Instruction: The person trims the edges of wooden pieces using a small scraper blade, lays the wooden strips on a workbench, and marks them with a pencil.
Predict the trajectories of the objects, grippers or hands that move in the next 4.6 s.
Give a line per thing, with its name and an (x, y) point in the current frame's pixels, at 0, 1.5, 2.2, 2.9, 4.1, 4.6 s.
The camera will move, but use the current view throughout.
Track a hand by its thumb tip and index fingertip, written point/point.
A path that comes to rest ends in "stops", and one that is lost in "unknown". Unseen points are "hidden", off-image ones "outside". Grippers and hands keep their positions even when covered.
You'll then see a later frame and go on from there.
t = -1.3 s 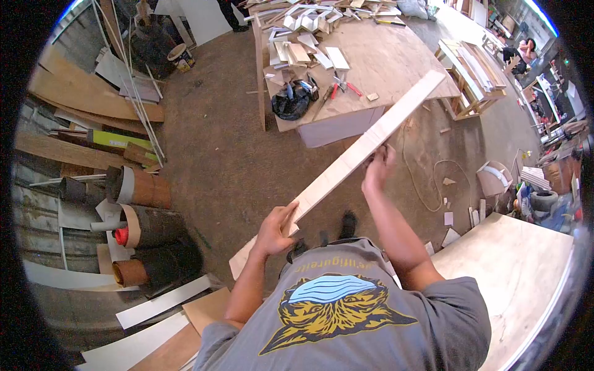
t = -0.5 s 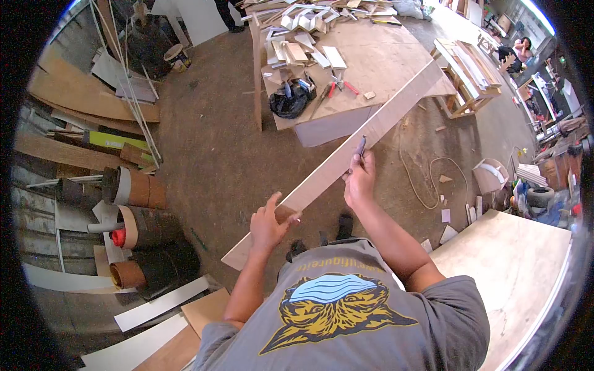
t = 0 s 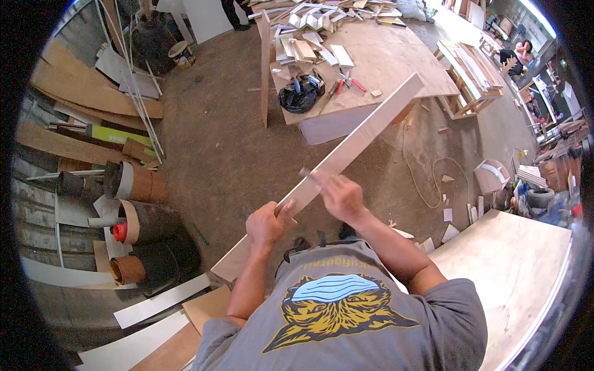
long notched plywood strip: (325, 171) (362, 164) (366, 157) (359, 151) stops
small dark scraper blade: (311, 177) (404, 126) (401, 122) (399, 113) (410, 104) (410, 106)
left hand: (292, 204)/(276, 215) (322, 188)/(304, 201) (329, 179)/(314, 193) (314, 177)/(298, 190) (312, 179)/(298, 193) (306, 181)/(291, 195)
right hand: (326, 181)/(322, 170) (405, 136)/(405, 127) (407, 130)/(404, 120) (409, 118)/(406, 107) (409, 113)/(405, 105) (416, 108)/(414, 99)

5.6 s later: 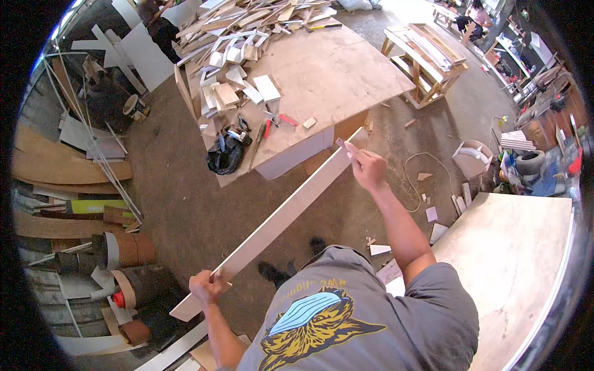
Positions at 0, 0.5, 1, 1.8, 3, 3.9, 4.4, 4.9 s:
long notched plywood strip: (280, 219) (290, 207) (291, 208) (288, 209) (287, 198) (283, 203) (275, 214) (250, 226)
small dark scraper blade: (344, 147) (354, 139) (373, 137) (356, 140) (351, 137) (264, 214) (334, 142) (335, 143)
left hand: (223, 269)/(213, 280) (228, 256)/(218, 265) (228, 257)/(218, 270) (228, 256)/(219, 268) (242, 239)/(232, 252) (264, 219)/(253, 231) (243, 241)/(231, 252) (214, 258)/(206, 268)
right hand: (356, 152)/(352, 139) (361, 154)/(358, 141) (369, 153)/(368, 138) (366, 148)/(361, 138) (352, 148)/(352, 133) (283, 217)/(266, 206) (336, 149)/(338, 133) (330, 146)/(333, 142)

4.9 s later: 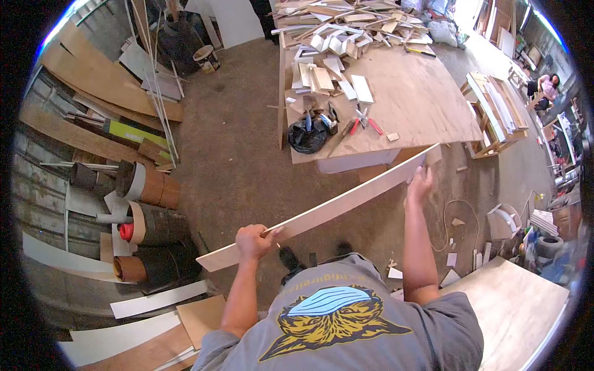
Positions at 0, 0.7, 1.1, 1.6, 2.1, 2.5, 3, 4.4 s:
long notched plywood strip: (328, 211) (309, 199) (302, 186) (295, 177) (306, 171) (300, 174) (292, 195) (402, 179)
small dark scraper blade: (424, 165) (397, 153) (359, 135) (287, 155) (309, 133) (316, 133) (310, 152) (430, 173)
left hand: (280, 230)/(263, 237) (251, 230)/(237, 236) (250, 230)/(238, 239) (278, 197)/(283, 207) (300, 164)/(312, 177) (290, 176)/(298, 189) (290, 190)/(298, 204) (386, 184)/(376, 156)
right hand: (421, 166)/(422, 163) (398, 158)/(393, 166) (362, 140)/(361, 149) (293, 161)/(292, 158) (324, 142)/(333, 118) (337, 142)/(327, 126) (303, 169)/(293, 155) (427, 182)/(425, 172)

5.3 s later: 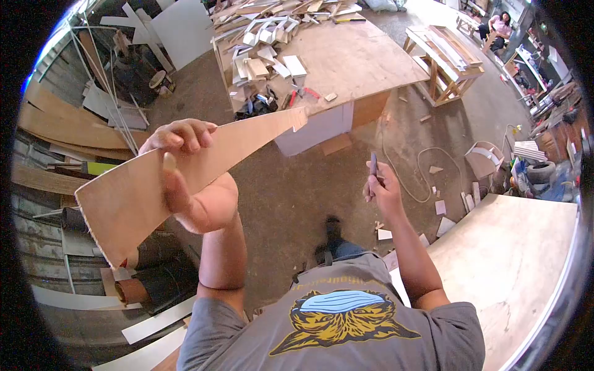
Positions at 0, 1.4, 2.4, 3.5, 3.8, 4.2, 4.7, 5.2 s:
long notched plywood strip: (227, 147) (236, 162) (271, 203) (229, 213) (231, 204) (212, 217) (211, 231) (208, 220)
small dark scraper blade: (373, 164) (159, 329) (175, 347) (157, 296) (170, 298) (164, 269) (156, 289) (146, 288)
left hand: (170, 177)/(172, 136) (259, 137)/(260, 126) (287, 191)/(269, 180) (241, 193)/(236, 189) (243, 183)/(241, 178) (223, 193)/(226, 192) (223, 213)/(223, 209) (220, 199)/(221, 200)
right hand: (369, 176)/(368, 164) (272, 315)/(147, 342) outside/(164, 355) (212, 294)/(144, 315) (214, 295)/(166, 317) (205, 271)/(156, 284) (219, 284)/(151, 311) (212, 288)/(145, 311)

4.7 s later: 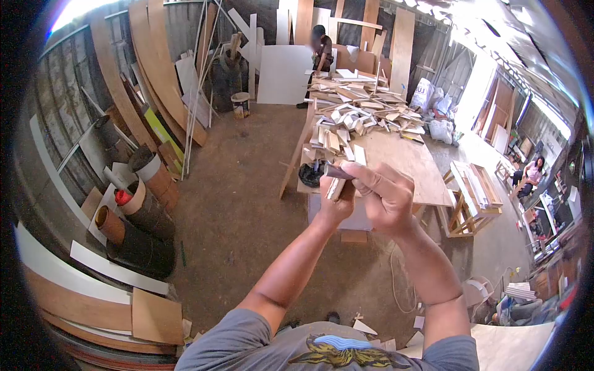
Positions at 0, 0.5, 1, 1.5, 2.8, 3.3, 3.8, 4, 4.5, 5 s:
long notched plywood strip: (337, 187) (331, 185) (325, 180) (327, 180) (319, 192) (341, 180) (389, 184) (386, 184) (388, 175) (387, 173)
small dark scraper blade: (337, 173) (331, 168) (327, 162) (319, 162) (325, 164) (370, 178) (395, 173) (393, 171) (388, 165) (387, 155)
left hand: (358, 179)/(352, 180) (348, 178)/(349, 178) (341, 170)/(340, 172) (345, 170)/(346, 173) (327, 183)/(326, 176) (284, 166)/(310, 163) (305, 164)/(316, 163) (306, 166)/(308, 167) (338, 173)/(325, 165) (373, 187)/(368, 186)
right hand: (367, 189)/(341, 173) (364, 188)/(336, 171) (351, 179)/(332, 159) (344, 175)/(327, 161) (343, 176)/(339, 159) (373, 182)/(373, 178) (397, 178)/(400, 176) (396, 176)/(398, 172) (392, 166)/(391, 165) (391, 157)/(390, 156)

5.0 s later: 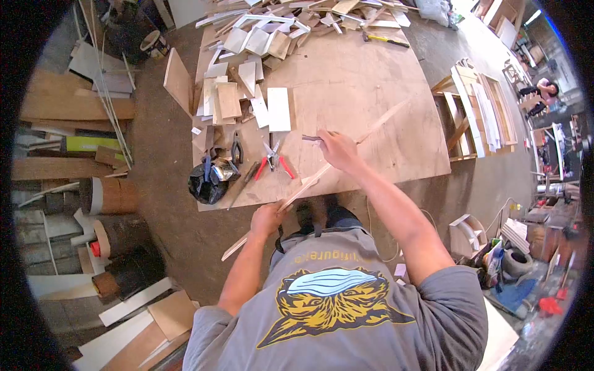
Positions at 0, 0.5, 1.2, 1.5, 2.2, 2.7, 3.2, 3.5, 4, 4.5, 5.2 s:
long notched plywood strip: (316, 176) (323, 156) (329, 159) (328, 160) (325, 160) (316, 159) (317, 147) stops
small dark scraper blade: (312, 138) (355, 132) (336, 132) (336, 132) (341, 126) (319, 138) (334, 117) (334, 123) (330, 135) (333, 128) (337, 121)
left hand: (289, 209)/(284, 201) (310, 183)/(304, 194) (318, 182)/(315, 195) (317, 182)/(315, 196) (313, 178)/(313, 188) (309, 170)/(307, 182) (304, 171)/(298, 174) (305, 173)/(291, 165) (305, 175)/(289, 159) (305, 176)/(292, 171) (304, 177)/(296, 185)
right hand: (320, 142)/(320, 136) (362, 139)/(357, 129) (353, 136)/(341, 129) (353, 135)/(340, 128) (347, 136)/(338, 127) (333, 144)/(324, 132) (338, 129)/(332, 113) (341, 135)/(333, 121) (343, 142)/(335, 129) (345, 136)/(336, 124) (348, 130)/(341, 116)

